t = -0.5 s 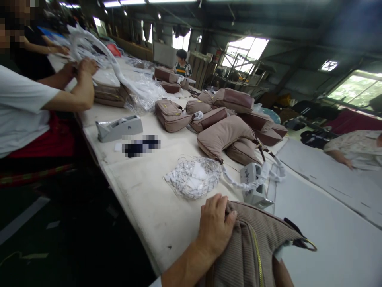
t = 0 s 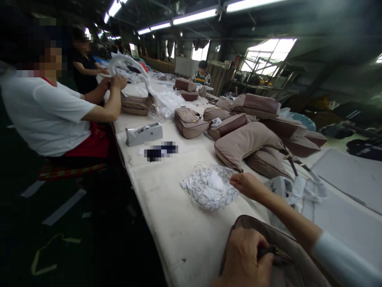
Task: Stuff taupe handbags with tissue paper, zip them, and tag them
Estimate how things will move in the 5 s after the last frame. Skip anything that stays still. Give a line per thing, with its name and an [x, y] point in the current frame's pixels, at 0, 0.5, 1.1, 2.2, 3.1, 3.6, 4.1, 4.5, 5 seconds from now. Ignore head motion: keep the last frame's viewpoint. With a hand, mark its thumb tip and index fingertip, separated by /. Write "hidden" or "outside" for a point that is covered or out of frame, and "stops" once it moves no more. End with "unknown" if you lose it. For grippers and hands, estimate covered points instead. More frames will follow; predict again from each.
taupe handbag with wrapped strap: [278, 259] [277, 274] outside outside outside outside outside outside outside
small white paper piece: hidden [220, 181] [265, 243] [248, 238] [253, 240] [249, 236] [247, 235] [246, 238] [244, 240]
right hand: [233, 182]/[234, 187] [217, 172]/[218, 173] [274, 249]/[267, 240] [259, 250]/[253, 247] [263, 244]/[255, 236] [257, 234]/[251, 232] [256, 239]/[251, 244] [256, 241]/[251, 244] [258, 252]/[252, 246]

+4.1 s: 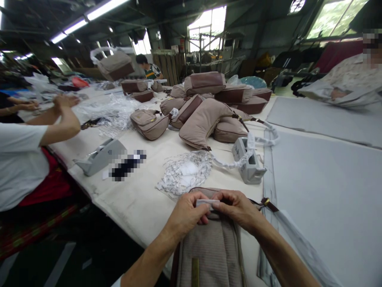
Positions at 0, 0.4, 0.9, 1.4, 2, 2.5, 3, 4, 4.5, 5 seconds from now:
taupe handbag with wrapped strap: [211, 250] [213, 250] [217, 248] [217, 249] [217, 246] [223, 223] [224, 224] [216, 240] [213, 239] [215, 244]
small white paper piece: [208, 204] [208, 206] [208, 208] [213, 209] [214, 207] [210, 209] [211, 209] [213, 210] [211, 212] [212, 214]
left hand: [212, 206]/[210, 208] [210, 207]/[213, 206] [210, 210]/[214, 208] [216, 208]/[210, 208] [219, 209]/[210, 213] [212, 210]/[209, 218] [213, 209]/[209, 217] [207, 215]/[213, 219] stops
right hand: [212, 204]/[214, 209] [214, 205]/[214, 209] [219, 212]/[215, 210] [220, 211]/[215, 211] [221, 212]/[215, 212] [270, 162]/[266, 165] [268, 160]/[269, 163] [212, 203]/[219, 205] unknown

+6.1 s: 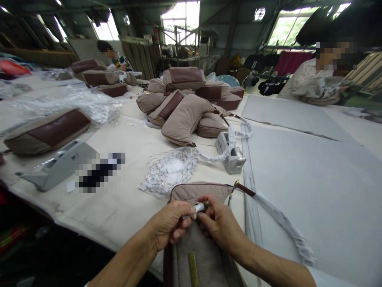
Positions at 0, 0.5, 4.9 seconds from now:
taupe handbag with wrapped strap: [202, 247] [199, 246] [138, 70]
taupe handbag with wrapped strap: [186, 116] [186, 116] [174, 245]
left hand: [197, 209]/[193, 217] [194, 208]/[192, 216] [175, 169]/[174, 179]

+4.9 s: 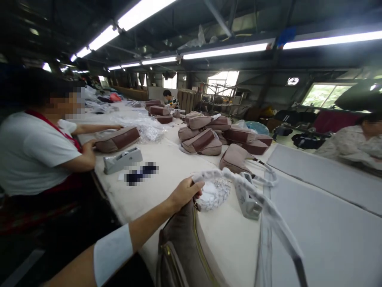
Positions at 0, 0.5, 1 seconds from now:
taupe handbag with wrapped strap: [185, 251] [203, 229] [208, 222]
left hand: [207, 181]/[203, 190] [210, 180]/[212, 180] [203, 204]/[201, 192]

